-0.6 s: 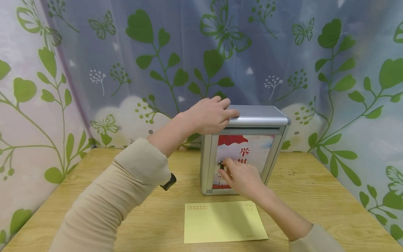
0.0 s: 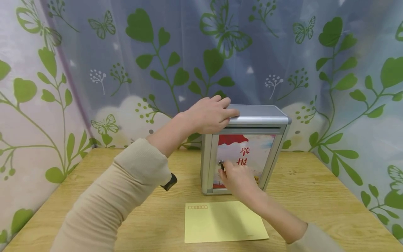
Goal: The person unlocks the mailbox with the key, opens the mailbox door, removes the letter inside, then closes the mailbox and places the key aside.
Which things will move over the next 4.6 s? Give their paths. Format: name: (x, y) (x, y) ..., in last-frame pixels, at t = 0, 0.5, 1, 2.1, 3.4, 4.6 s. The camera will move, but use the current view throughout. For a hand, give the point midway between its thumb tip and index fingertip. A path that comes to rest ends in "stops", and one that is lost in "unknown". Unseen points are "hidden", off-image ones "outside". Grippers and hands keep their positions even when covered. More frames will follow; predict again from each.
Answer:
small key with black head: (222, 167) (221, 163) (222, 164) hidden (225, 179) (275, 206)
right hand: (223, 170) (223, 169) (221, 166) (219, 166) (222, 179) (267, 205)

